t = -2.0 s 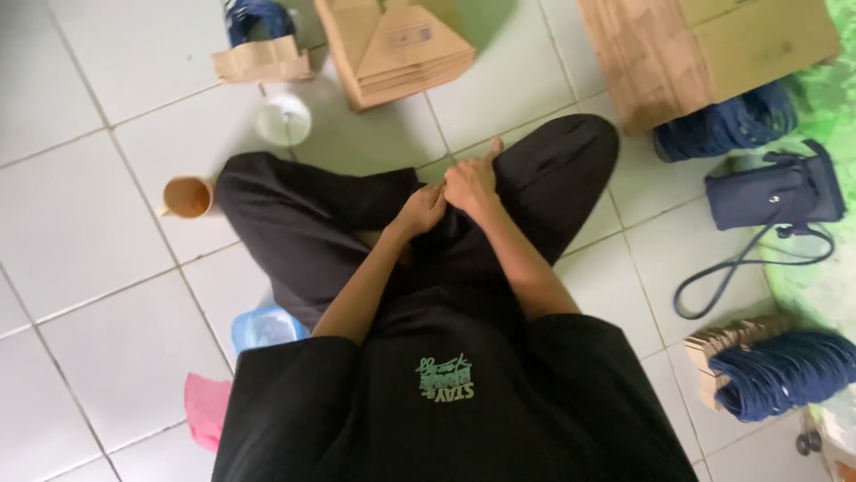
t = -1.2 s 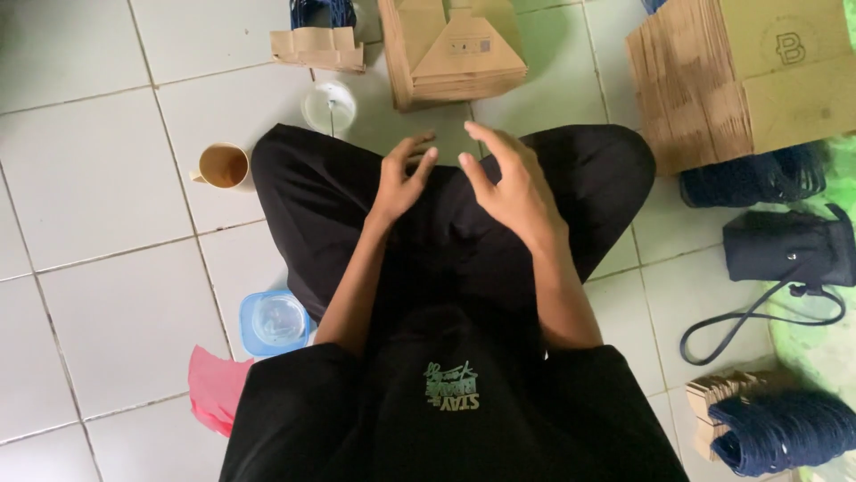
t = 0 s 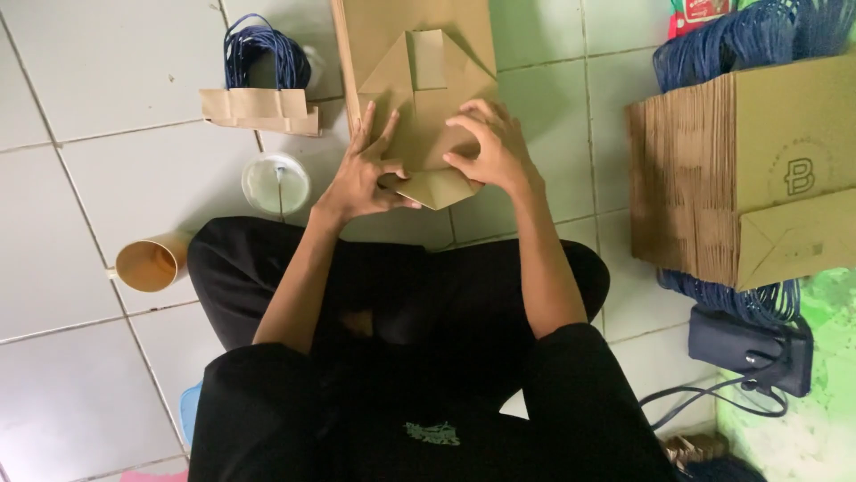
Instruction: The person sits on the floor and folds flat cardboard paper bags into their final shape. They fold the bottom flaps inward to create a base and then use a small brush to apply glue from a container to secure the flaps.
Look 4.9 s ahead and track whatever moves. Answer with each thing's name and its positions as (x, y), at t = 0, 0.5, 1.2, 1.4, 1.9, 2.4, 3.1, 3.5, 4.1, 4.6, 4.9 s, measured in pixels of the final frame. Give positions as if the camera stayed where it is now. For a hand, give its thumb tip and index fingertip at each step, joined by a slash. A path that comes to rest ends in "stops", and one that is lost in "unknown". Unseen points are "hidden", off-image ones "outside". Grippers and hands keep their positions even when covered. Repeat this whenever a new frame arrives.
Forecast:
brown paper bag with open bottom flaps: (420, 80) (421, 71) (416, 67) (416, 64) (414, 64) (421, 62) (421, 62) (423, 62) (419, 74) (416, 83) (412, 88)
left hand: (419, 208)/(408, 179) (424, 185)/(400, 176) (422, 167)/(398, 156) (415, 154)/(398, 139) (406, 142)/(397, 142) (402, 136)/(367, 77) (407, 156)/(379, 121) (415, 156)/(396, 165) (427, 160)/(415, 118) (418, 156)/(377, 98) (406, 155)/(351, 103)
right hand: (446, 159)/(447, 127) (431, 139)/(440, 87) (445, 117)/(453, 74) (460, 111)/(458, 94) (443, 112)/(473, 59) (469, 90)/(476, 90) (470, 85)/(496, 65) (451, 177)/(438, 98) (439, 145)/(442, 103) (435, 147)/(473, 84) (431, 149)/(473, 83)

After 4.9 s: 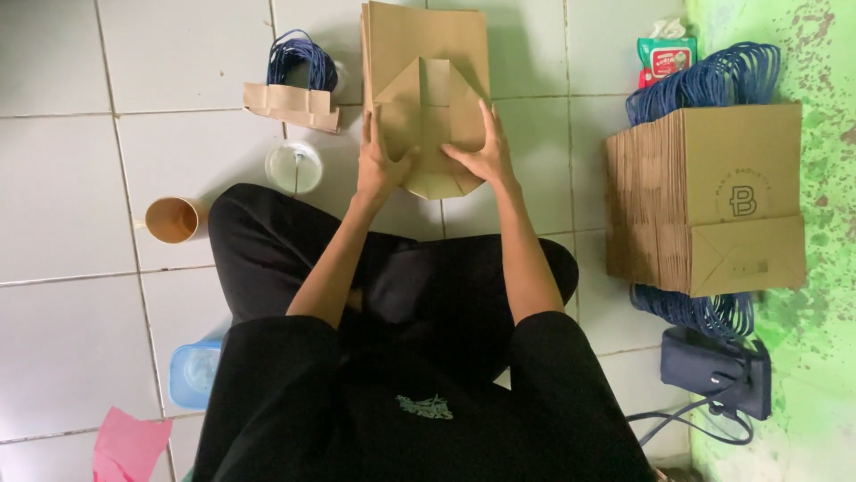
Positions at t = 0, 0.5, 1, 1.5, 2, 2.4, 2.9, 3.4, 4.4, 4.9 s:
brown paper bag with open bottom flaps: (429, 94) (435, 96) (488, 86) (556, 93) (561, 91) (577, 87) (585, 88) (577, 95) (436, 114) (444, 110)
stack of flat brown paper bags: (425, 99) (432, 101) (486, 90) (557, 94) (565, 90) (591, 99) stops
left hand: (417, 153)/(377, 102) (422, 147)/(389, 127) (465, 147)/(428, 125) (535, 151)/(493, 127) (533, 157)/(504, 131) (546, 172)/(544, 139) (566, 176)/(546, 148) (532, 159)/(522, 127) (405, 184)/(395, 156) (507, 160)/(493, 152)
right hand: (440, 146)/(481, 96) (447, 152)/(499, 120) (501, 153)/(549, 126) (557, 153)/(615, 130) (571, 145)/(626, 132) (650, 164)/(642, 160) (648, 166)/(649, 149) (581, 163)/(592, 144) (530, 172)/(535, 143) (538, 165)/(540, 148)

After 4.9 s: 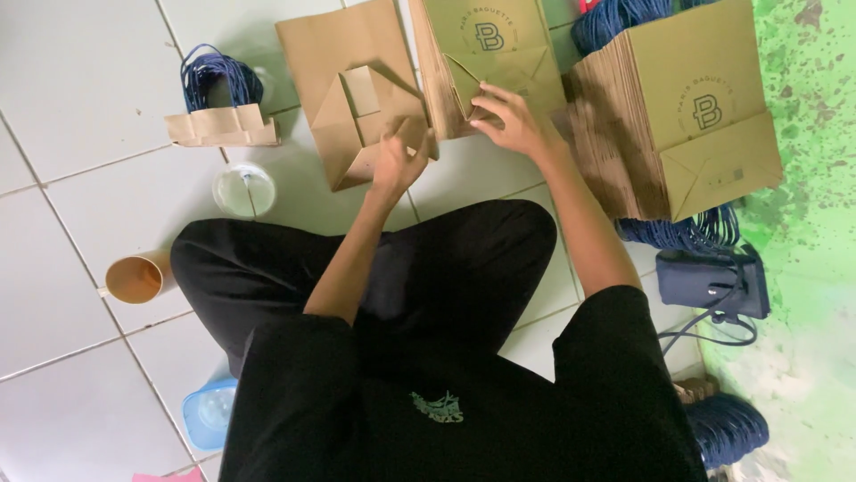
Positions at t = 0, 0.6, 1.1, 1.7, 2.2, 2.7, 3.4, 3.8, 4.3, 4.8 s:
brown paper bag with open bottom flaps: (353, 91) (357, 92) (362, 92) (366, 90) (328, 82) hidden hidden hidden hidden hidden
flat brown paper bag with logo: (492, 40) (493, 40) (501, 38) (553, 33) (408, 66) (368, 85) stops
left hand: (434, 129)/(421, 123) (349, 124)/(340, 88) (385, 175)/(382, 135) (383, 155)/(368, 140) (357, 121)/(362, 127) (360, 151)/(318, 121) (471, 117)/(475, 95) (478, 106)/(461, 105) (477, 98)/(461, 104) (478, 107)/(458, 102)
right hand: (472, 123)/(470, 104) (486, 127)/(478, 96) (492, 120)/(487, 98) (560, 80)/(555, 81) (403, 151)/(386, 138) (468, 116)/(473, 75) (488, 113)/(478, 99) (488, 114)/(487, 93) stops

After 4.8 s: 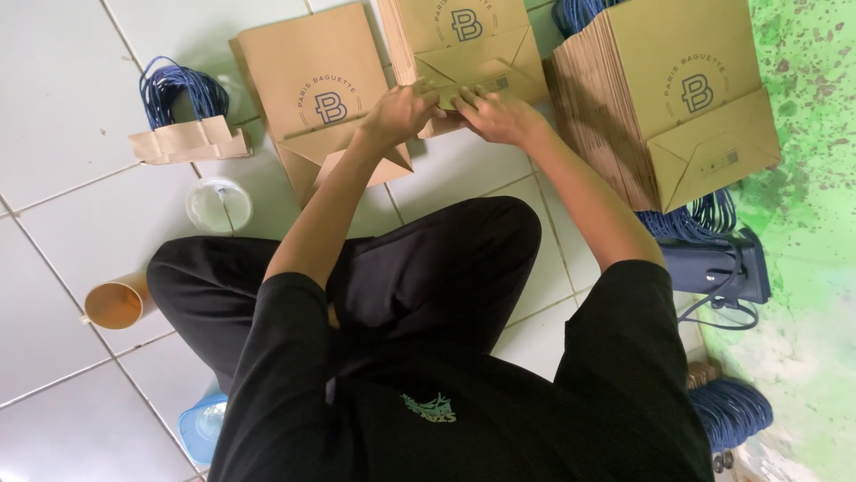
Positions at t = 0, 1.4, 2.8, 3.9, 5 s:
left hand: (448, 112)/(427, 108) (440, 106)/(426, 112) (446, 124)/(444, 103) (428, 106)/(441, 94) (451, 80)/(438, 61)
right hand: (461, 121)/(456, 97) (459, 119)/(460, 102) (459, 113)/(458, 98) (440, 124)/(457, 101) (466, 118)/(474, 89)

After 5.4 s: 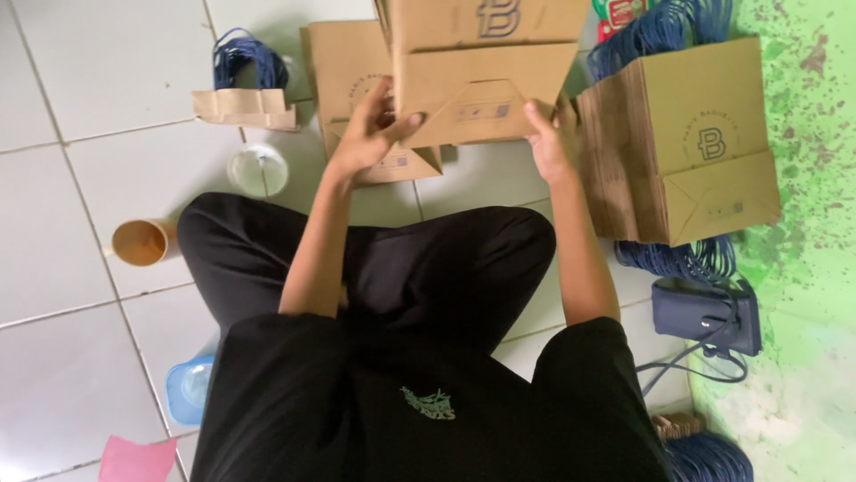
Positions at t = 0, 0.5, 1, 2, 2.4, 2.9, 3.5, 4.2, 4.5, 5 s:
bundle of brown paper bags: (481, 47) (378, 99) (367, 91) (357, 82) (357, 79) (363, 83) (357, 88) stops
left hand: (427, 118)/(421, 83) (353, 170)/(326, 140) (349, 190)/(338, 138) (343, 186)/(328, 133) (346, 174)/(318, 120) (364, 181)/(339, 127) (394, 180)/(372, 135) (459, 129)/(464, 128) (473, 144)/(479, 115) (479, 132)/(477, 109)
right hand: (523, 92)/(553, 72) (424, 170)/(439, 125) (426, 175)/(409, 111) (418, 163)/(410, 108) (415, 162)/(413, 108) (416, 173)/(428, 121) (455, 145)/(462, 104) (492, 145)/(490, 99) (499, 141)/(490, 108) (492, 143)/(487, 102)

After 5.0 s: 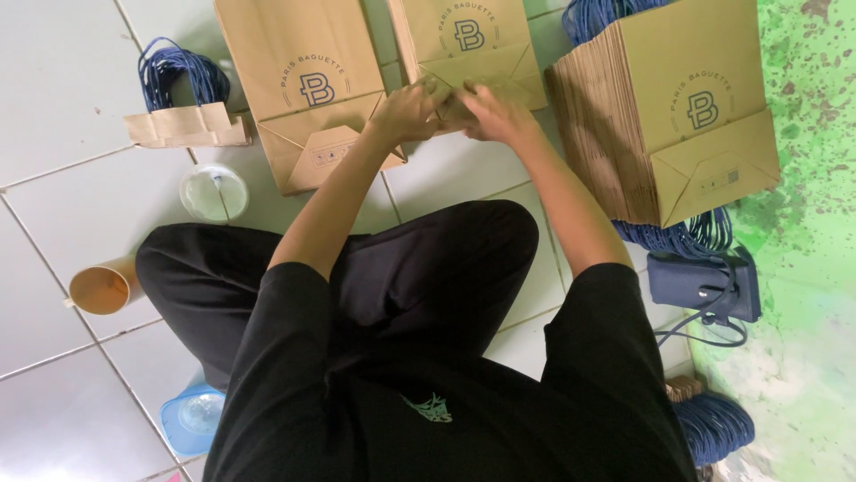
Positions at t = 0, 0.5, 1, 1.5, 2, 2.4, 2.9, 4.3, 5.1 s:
left hand: (448, 123)/(444, 97) (441, 133)/(439, 98) (442, 135)/(445, 95) (439, 132)/(444, 97) (430, 147)/(438, 96) (434, 121)/(441, 96) (425, 142)/(438, 99) (420, 132)/(441, 93) (423, 60)/(403, 45)
right hand: (465, 134)/(454, 88) (465, 130)/(458, 95) (460, 127)/(452, 96) (471, 123)/(452, 100) (458, 124)/(450, 102) (444, 129)/(450, 97) (455, 123)/(449, 101) (443, 128)/(449, 98) (460, 93)/(455, 69)

